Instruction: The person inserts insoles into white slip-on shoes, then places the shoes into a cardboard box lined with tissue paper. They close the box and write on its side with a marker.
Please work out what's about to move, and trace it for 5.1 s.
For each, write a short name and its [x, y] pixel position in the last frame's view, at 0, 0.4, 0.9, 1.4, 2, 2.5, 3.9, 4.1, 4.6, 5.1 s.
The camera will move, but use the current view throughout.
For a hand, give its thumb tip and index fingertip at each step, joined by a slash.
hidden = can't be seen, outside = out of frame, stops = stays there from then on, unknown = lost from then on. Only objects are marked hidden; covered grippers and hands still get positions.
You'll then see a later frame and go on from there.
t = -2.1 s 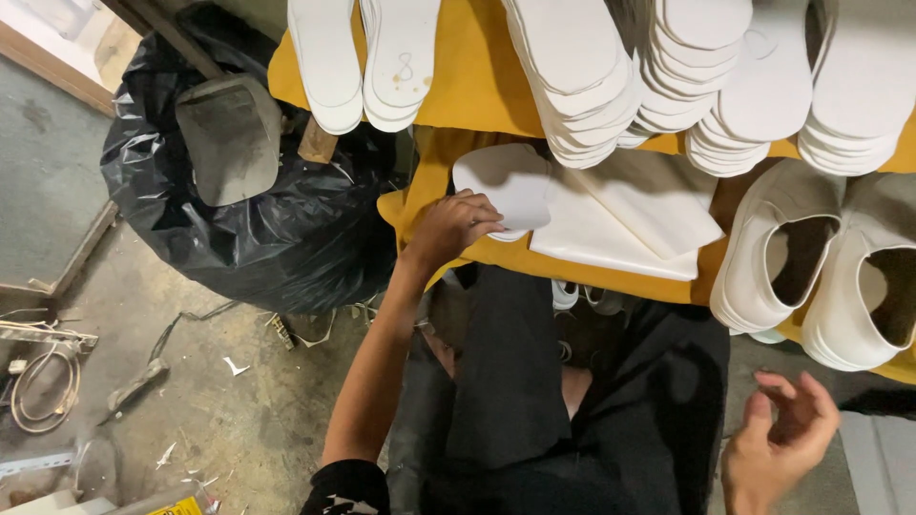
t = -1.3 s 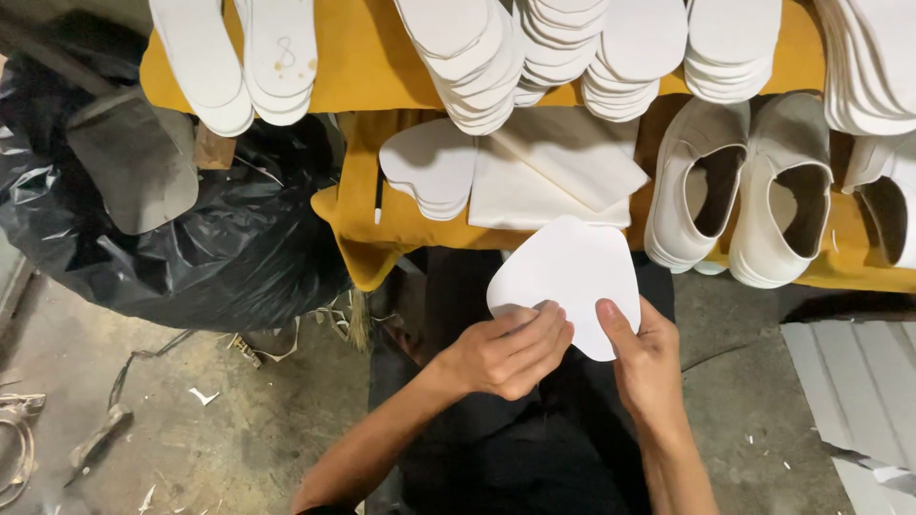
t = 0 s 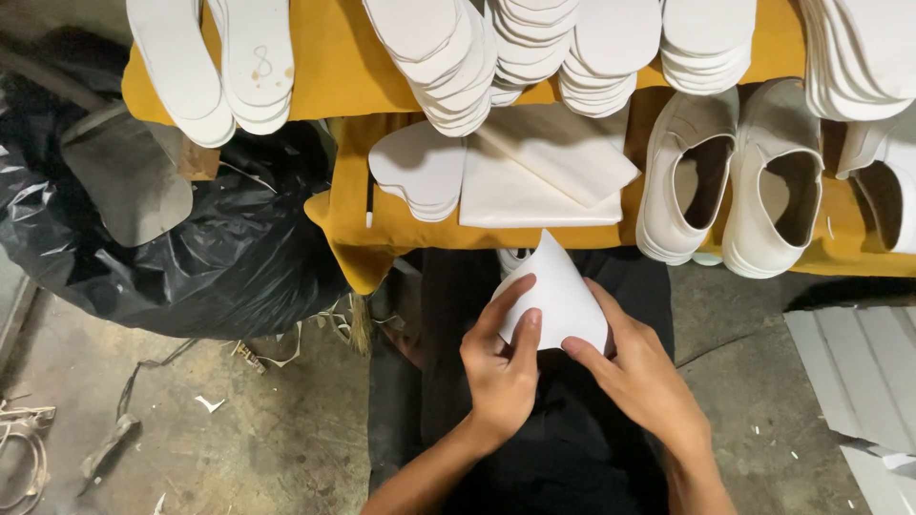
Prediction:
white card toe insert: [551, 298] [570, 279] [571, 271] [579, 267] [626, 269] [813, 204] hidden hidden hidden hidden
left hand: [534, 314]/[529, 284] [556, 334]/[507, 266] [552, 320]/[526, 294] [554, 314]/[520, 277] [596, 315]/[583, 277] [776, 242]/[764, 218] [775, 190]/[733, 161] [755, 173]/[740, 171] [767, 172]/[751, 173] [758, 170]/[746, 174]
right hand: [571, 339]/[590, 280] [592, 334]/[628, 261] [601, 312]/[632, 256] [609, 311]/[641, 255] [659, 311]/[670, 268] [827, 244]/[837, 256] [798, 190]/[819, 193] [801, 210]/[808, 209] [782, 200]/[805, 199] [813, 180]/[829, 179]

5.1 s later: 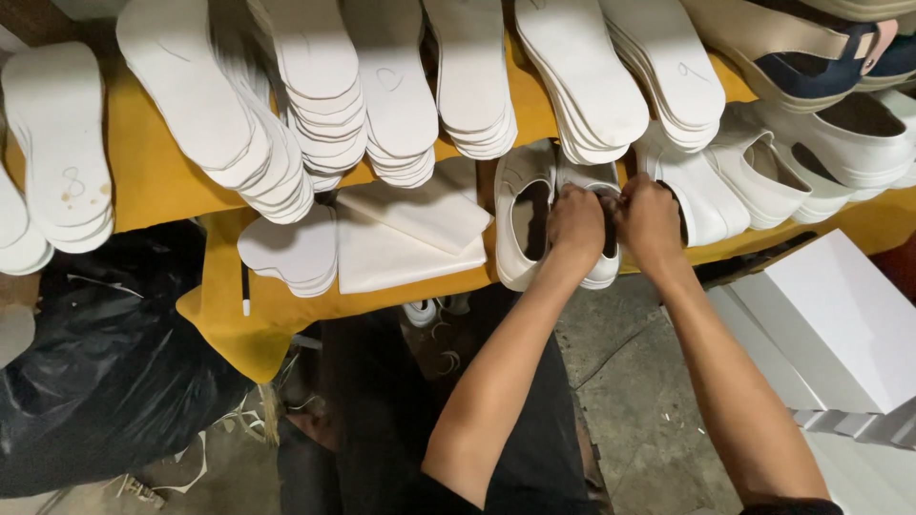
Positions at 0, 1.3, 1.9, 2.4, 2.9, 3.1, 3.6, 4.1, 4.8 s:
white card toe insert: [288, 242] [288, 242] [288, 242] [284, 239] [278, 233] [317, 265] [434, 327] [424, 338] [483, 286]
left hand: [581, 201]/[575, 204] [593, 209]/[594, 210] [320, 284]/[306, 259] [307, 268]/[306, 257] [271, 263]/[281, 248] [324, 311]/[321, 298] [392, 378]/[368, 330] [391, 382]/[374, 352] [467, 325]/[443, 310]
right hand: [618, 203]/[628, 201] [615, 207]/[630, 215] [491, 352]/[484, 344] [491, 383]/[482, 377] [487, 393]/[477, 388] [464, 384]/[455, 368] [465, 358]/[481, 300] [457, 380]/[466, 321] [507, 327]/[513, 299]

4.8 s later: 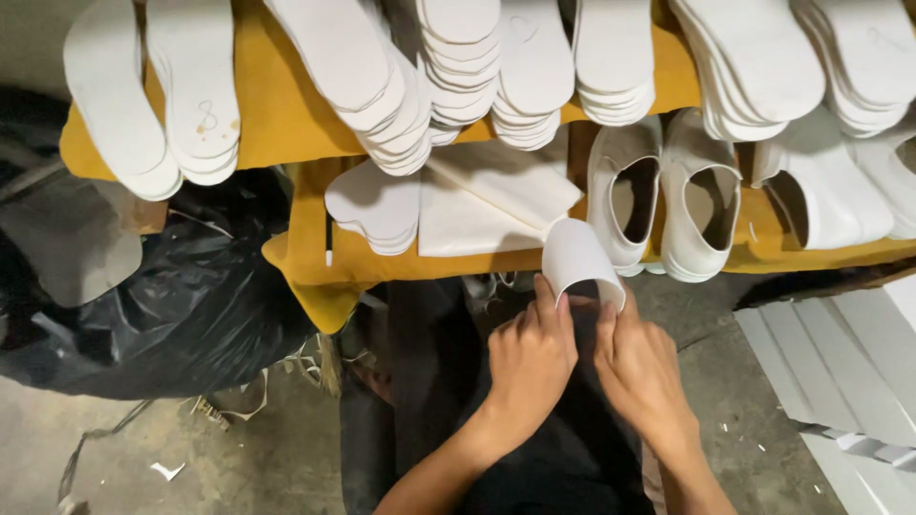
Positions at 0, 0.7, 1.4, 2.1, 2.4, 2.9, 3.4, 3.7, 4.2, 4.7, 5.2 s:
white card toe insert: [580, 259] [642, 188] [635, 172] hidden hidden hidden hidden hidden hidden hidden hidden
left hand: [566, 297]/[541, 278] [627, 200]/[620, 233] [614, 198]/[600, 176] [607, 192]/[609, 189] [604, 180]/[606, 181] [605, 176]/[610, 179] [606, 182]/[607, 181] [627, 197]/[612, 188] [652, 236]/[615, 199] [564, 293]/[565, 304] [507, 319]/[497, 330]
right hand: [606, 304]/[611, 276] [651, 207]/[659, 231] [645, 218]/[651, 223] [664, 190]/[662, 197] [664, 184]/[664, 186] [667, 177]/[666, 180] [666, 181]/[662, 186] [666, 191]/[667, 193] [677, 234]/[679, 225] [447, 445]/[421, 419] outside

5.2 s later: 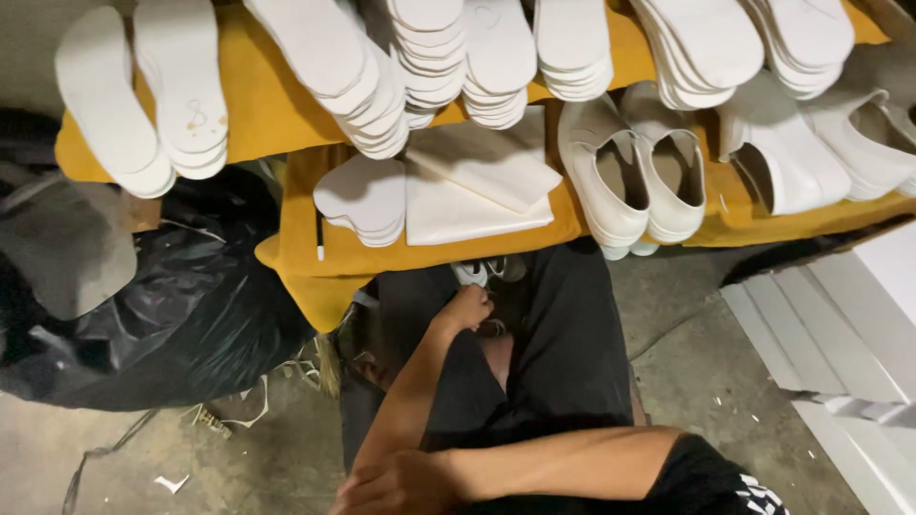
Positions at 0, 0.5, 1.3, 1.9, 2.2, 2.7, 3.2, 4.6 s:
white cardboard shoebox: [887, 279] [887, 279] outside outside [688, 344] [502, 341] [470, 371] [424, 370]
left hand: [492, 302]/[483, 313] [502, 312]/[497, 318] [489, 312]/[485, 306] [523, 312]/[528, 306] [523, 294]/[536, 266] [460, 460]/[460, 399] [486, 432]/[491, 398] [246, 406]/[252, 376]
right hand: outside [451, 449]/[435, 442] outside/[871, 301] [858, 377]/[829, 341] [696, 469]/[680, 412] [561, 268]/[556, 287] [488, 282]/[479, 302] [512, 360]/[513, 305]

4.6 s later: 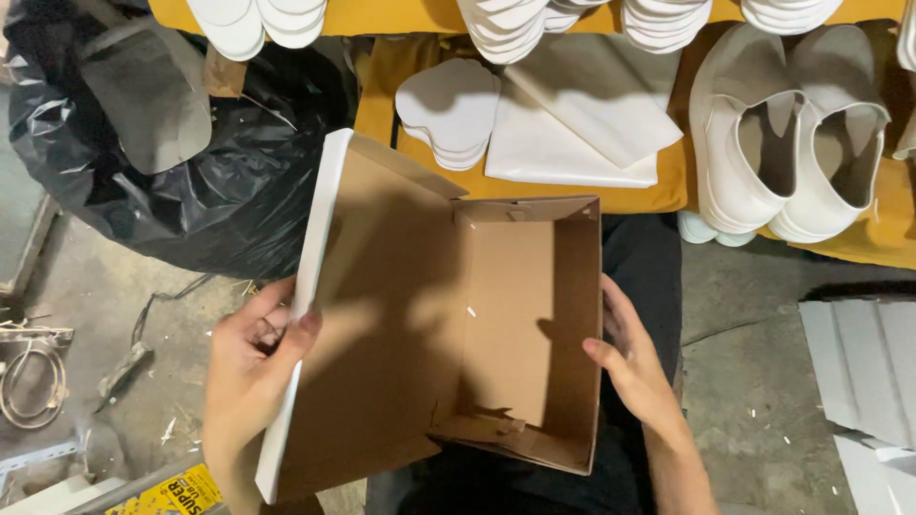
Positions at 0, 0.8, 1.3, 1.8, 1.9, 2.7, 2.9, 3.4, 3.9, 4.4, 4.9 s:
white cardboard shoebox: [508, 332] [548, 313] [556, 298] [553, 297] [553, 297] [552, 301] [553, 302] stops
left hand: [315, 316]/[322, 287] [385, 295]/[412, 292] [358, 279]/[395, 269] [335, 318]/[313, 279] [376, 363]/[359, 304] [591, 432]/[593, 422] [594, 426]/[595, 422] [595, 439]/[595, 424] [595, 437]/[598, 424] [599, 445]/[603, 429] [566, 394]/[578, 375]
right hand: [586, 336]/[597, 276] [662, 322]/[663, 282] [678, 297]/[679, 262] [634, 156]/[625, 147] [626, 167]/[617, 139] [629, 154]/[625, 141] [628, 162]/[618, 138] [632, 154]/[621, 142] [632, 154]/[629, 138] [649, 127]/[638, 116] [670, 99]/[676, 111]

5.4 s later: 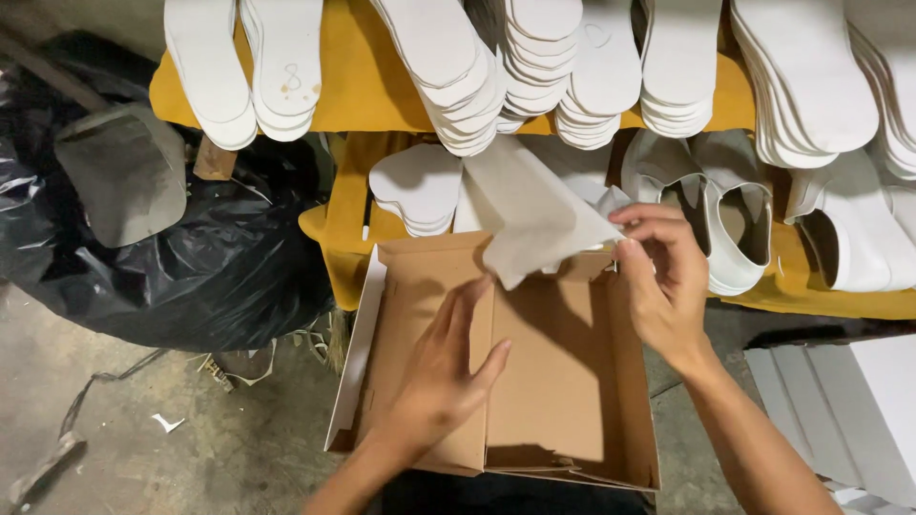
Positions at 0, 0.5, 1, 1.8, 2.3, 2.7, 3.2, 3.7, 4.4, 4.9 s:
white tissue paper sheet: [541, 215] [607, 276] [739, 355] [598, 368] [651, 372] [633, 374] [607, 364] [580, 362] [593, 372] [582, 371]
left hand: [507, 345]/[488, 280] [508, 321]/[526, 304] [738, 333]/[699, 307] [737, 275]/[709, 272] [672, 302]/[658, 258] [626, 486]/[619, 416] [668, 496]/[652, 421] [643, 493]/[637, 429] [641, 506]/[582, 417] [639, 508]/[577, 412]
right hand: [626, 239]/[630, 237] [780, 322]/[793, 324] [852, 461]/[821, 423] [754, 365]/[784, 332] [780, 383]/[774, 408] [740, 398]/[737, 396] [707, 395]/[723, 373] [600, 395]/[577, 349] [600, 381]/[580, 329] [579, 382]/[543, 333]

